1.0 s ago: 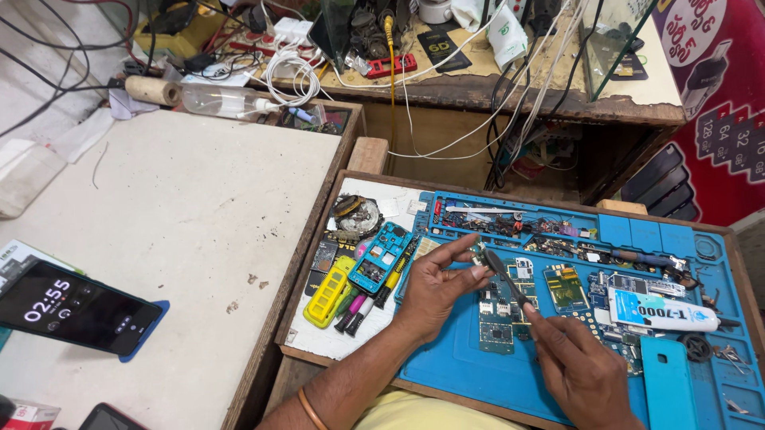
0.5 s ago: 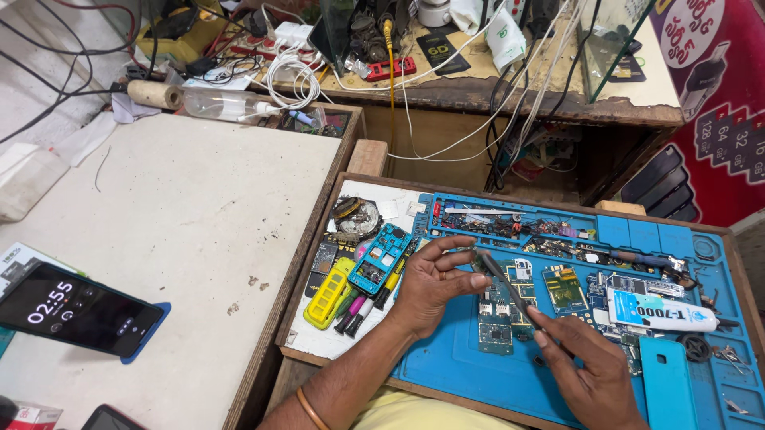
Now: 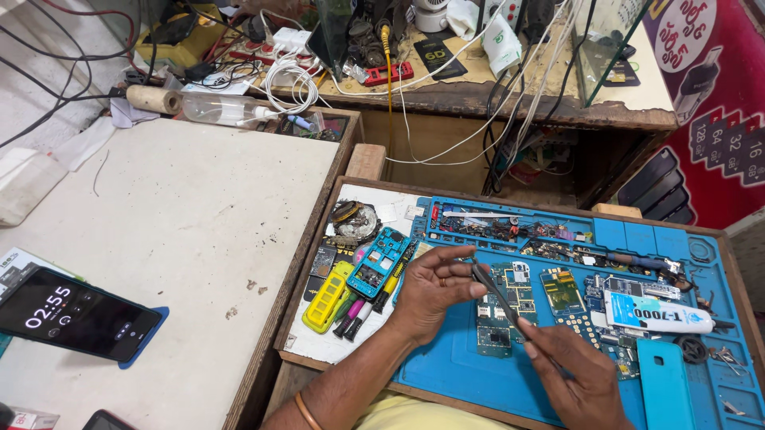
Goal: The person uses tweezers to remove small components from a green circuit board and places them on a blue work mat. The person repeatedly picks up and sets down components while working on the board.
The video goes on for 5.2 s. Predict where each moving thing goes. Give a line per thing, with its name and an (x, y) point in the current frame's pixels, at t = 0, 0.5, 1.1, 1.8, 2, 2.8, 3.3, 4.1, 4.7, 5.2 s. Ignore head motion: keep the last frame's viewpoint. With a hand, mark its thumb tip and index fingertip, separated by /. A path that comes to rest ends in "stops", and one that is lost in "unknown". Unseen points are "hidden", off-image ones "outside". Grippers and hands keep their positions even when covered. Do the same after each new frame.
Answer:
black cleaning brush: (510, 313) (516, 309) (508, 309) (508, 313) (510, 313) (523, 306) (516, 312) (514, 314) (521, 305) (528, 302)
small green circuit board: (475, 271) (488, 285) (476, 270) (466, 259) (466, 263) (464, 264) (463, 265) (486, 287) (485, 272) (477, 270)
left hand: (479, 292)/(473, 251) (489, 300)/(484, 263) (478, 290)/(470, 251) (469, 278)/(455, 239) (469, 281)/(456, 243) (446, 264)/(464, 246) (448, 265)/(463, 249) (477, 294)/(490, 268) (471, 276)/(482, 252) (463, 271)/(474, 255)
right hand: (531, 350)/(525, 318) (532, 345)/(528, 315) (527, 350)/(523, 319) (526, 355)/(521, 320) (526, 354)/(523, 320) (540, 346)/(542, 316) (535, 349)/(534, 318) (529, 353)/(527, 322) (538, 341)/(536, 310) (546, 338)/(544, 307)

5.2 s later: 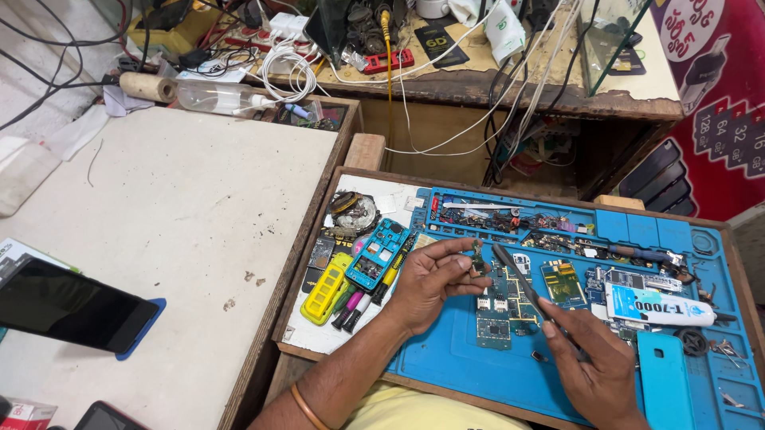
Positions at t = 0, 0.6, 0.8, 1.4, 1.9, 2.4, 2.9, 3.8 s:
small green circuit board: (478, 260) (480, 273) (479, 276) (484, 276) (480, 270) (478, 265) (480, 273) (524, 322)
left hand: (464, 262)/(474, 245) (465, 270)/(480, 255) (466, 269)/(480, 255) (470, 271)/(486, 255) (468, 267)/(481, 249) (466, 263)/(478, 245) (467, 266)/(475, 249) (512, 325)/(517, 318)
right hand: (547, 329)/(546, 298) (536, 336)/(530, 304) (535, 338)/(530, 306) (541, 337)/(539, 307) (541, 336)/(539, 304) (547, 330)/(546, 300) (538, 330)/(535, 297) (528, 338)/(534, 316)

